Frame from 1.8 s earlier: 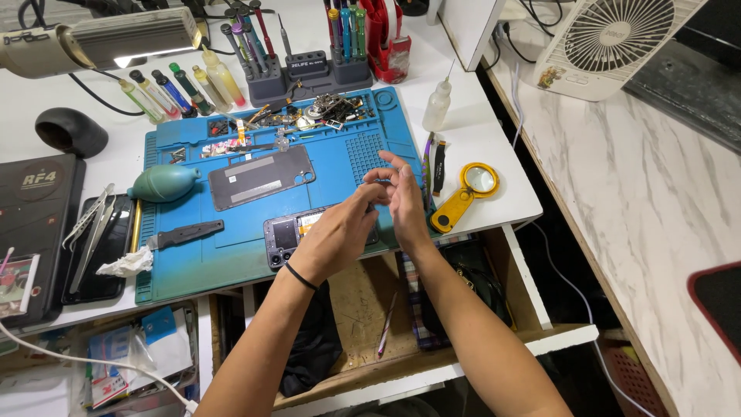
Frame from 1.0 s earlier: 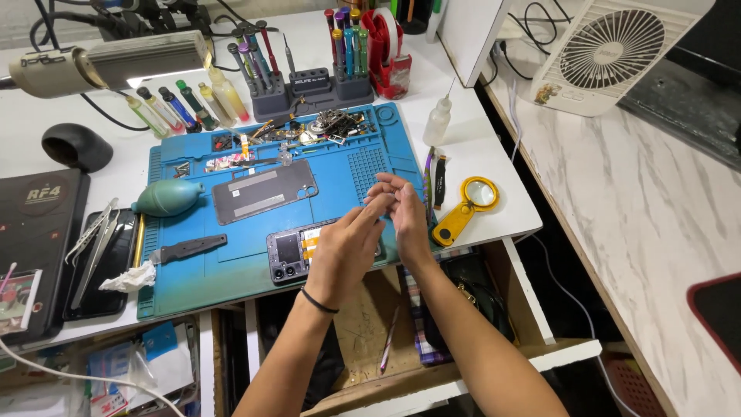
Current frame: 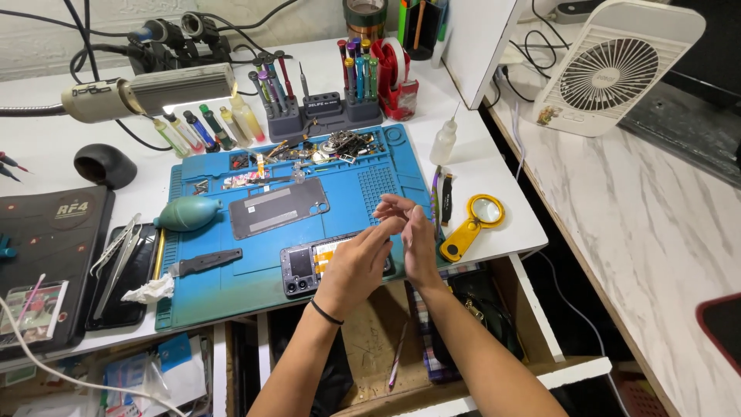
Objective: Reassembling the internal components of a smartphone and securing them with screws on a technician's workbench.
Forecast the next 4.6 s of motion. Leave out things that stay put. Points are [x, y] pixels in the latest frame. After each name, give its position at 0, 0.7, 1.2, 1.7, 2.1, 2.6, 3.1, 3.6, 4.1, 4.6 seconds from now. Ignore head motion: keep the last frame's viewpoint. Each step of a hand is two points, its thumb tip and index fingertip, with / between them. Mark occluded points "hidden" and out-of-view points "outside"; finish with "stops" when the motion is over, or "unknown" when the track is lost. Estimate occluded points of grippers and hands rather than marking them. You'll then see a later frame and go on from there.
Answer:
left hand: [396, 243]/[411, 220] [397, 247]/[402, 215] [393, 247]/[405, 227] [386, 233]/[390, 211] [394, 243]/[405, 216] [392, 240]/[400, 217] [389, 234]/[390, 209] [392, 243]/[403, 215] [384, 237]/[388, 216] [393, 247]/[398, 212]
right hand: [421, 207]/[381, 196] [425, 205]/[384, 195] [425, 204]/[385, 195] [429, 204]/[390, 196] [434, 204]/[395, 194] stops

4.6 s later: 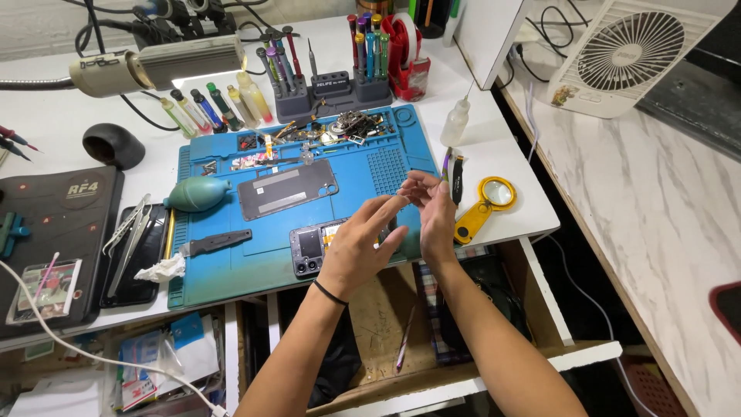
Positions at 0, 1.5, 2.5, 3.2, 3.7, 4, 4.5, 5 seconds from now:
opened smartphone with exposed battery: [344, 244] [344, 244] [344, 244] [344, 244] [342, 238] [348, 227] [359, 255] [363, 269]
small dark precision screwdriver: hidden [330, 241] [337, 241] [329, 241] [322, 235] [325, 223] [330, 266] [310, 310]
left hand: [404, 230]/[410, 195] [332, 286]/[317, 245] [328, 283]/[327, 240] [328, 283]/[322, 240] [333, 279]/[316, 233] [339, 267]/[318, 226] [370, 284]/[333, 272] [340, 297]/[312, 304]
right hand: [448, 185]/[410, 175] [448, 184]/[410, 174] [446, 182]/[410, 173] [434, 177]/[399, 174] [442, 187]/[388, 174] [435, 193]/[383, 179] [360, 228]/[328, 225] [375, 213]/[322, 229]

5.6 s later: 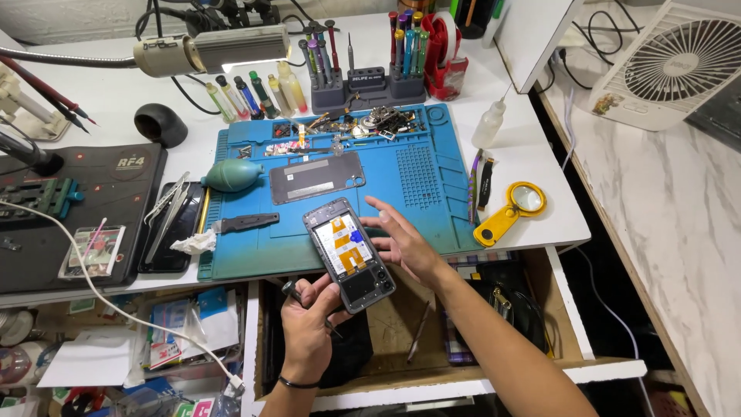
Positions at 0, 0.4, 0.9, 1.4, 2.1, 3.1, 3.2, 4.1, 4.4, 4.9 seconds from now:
opened smartphone with exposed battery: [350, 255] [352, 251] [369, 242] [374, 237] stops
small dark precision screwdriver: [303, 300] [320, 302] [358, 292] [349, 269] [323, 226] [312, 233] [285, 231] [283, 211] [314, 206] [318, 208]
left hand: [333, 284]/[309, 302] [348, 281]/[327, 302] [380, 272]/[370, 295] [372, 271]/[380, 269] [336, 263]/[314, 236] [335, 254]/[310, 244] [309, 230]/[288, 242] [290, 215]/[280, 191] [320, 210]/[312, 186] [322, 211]/[317, 189]
right hand: [380, 212]/[365, 199] [377, 224]/[367, 210] [368, 271]/[371, 210] [392, 267]/[372, 208] [392, 263]/[376, 210] [384, 258]/[377, 199] [374, 250]/[372, 194] [349, 274]/[338, 236] stops

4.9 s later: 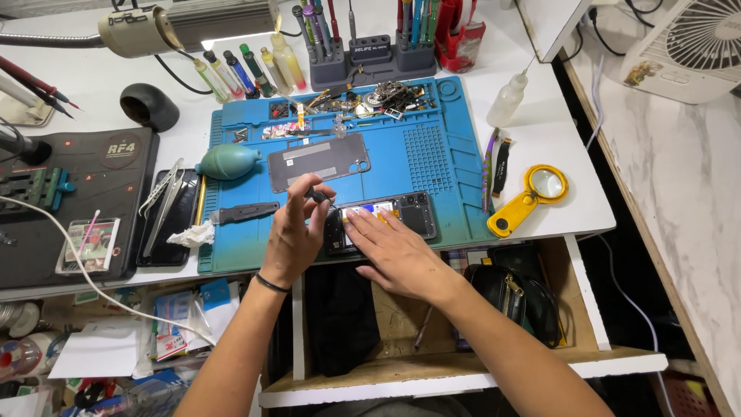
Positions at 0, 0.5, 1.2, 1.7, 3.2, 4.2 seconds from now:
left hand: [326, 203]/[319, 179] [339, 193]/[327, 166] [338, 191]/[339, 169] [330, 193]/[338, 164] [334, 196]/[336, 172] [333, 195]/[328, 171]
right hand: [358, 272]/[344, 226] [355, 271]/[341, 226] [363, 261]/[344, 225] [359, 261]/[341, 221] [362, 261]/[343, 223] [371, 250]/[347, 221]

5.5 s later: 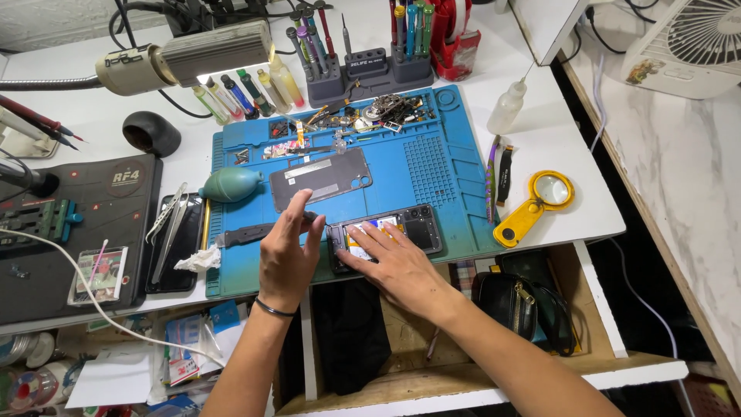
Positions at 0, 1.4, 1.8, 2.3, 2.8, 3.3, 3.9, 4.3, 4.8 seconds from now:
left hand: [320, 220]/[309, 192] [320, 222]/[322, 196] [334, 219]/[322, 189] [328, 213]/[322, 192] [322, 218]/[318, 191] [327, 209]/[323, 185] [325, 217]/[320, 194] [344, 219]/[340, 194] [336, 215]/[341, 187]
right hand: [373, 274]/[342, 255] [390, 267]/[340, 250] [386, 268]/[338, 254] [387, 267]/[338, 250] [392, 269]/[339, 252] [370, 273]/[341, 257] [389, 267]/[338, 251] [365, 272]/[343, 258] [366, 270]/[339, 259]

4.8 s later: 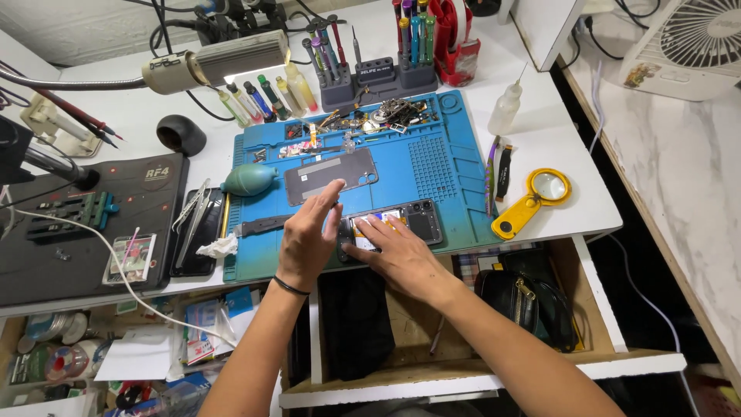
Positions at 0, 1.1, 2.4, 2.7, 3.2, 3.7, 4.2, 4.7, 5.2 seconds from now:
small dark precision screwdriver: [330, 210] [318, 224] [329, 222] [330, 212] [327, 217] [329, 215] [327, 216] [325, 218] [330, 230]
left hand: [341, 204]/[346, 177] [323, 230]/[310, 205] [341, 215]/[336, 197] [335, 216]/[335, 198] [331, 220]/[333, 202] [335, 217]/[331, 197] [333, 221]/[338, 207] [332, 219]/[333, 199] [333, 236]/[329, 214]
right hand: [370, 260]/[345, 249] [379, 263]/[348, 251] [375, 260]/[346, 249] [380, 263]/[348, 249] stops

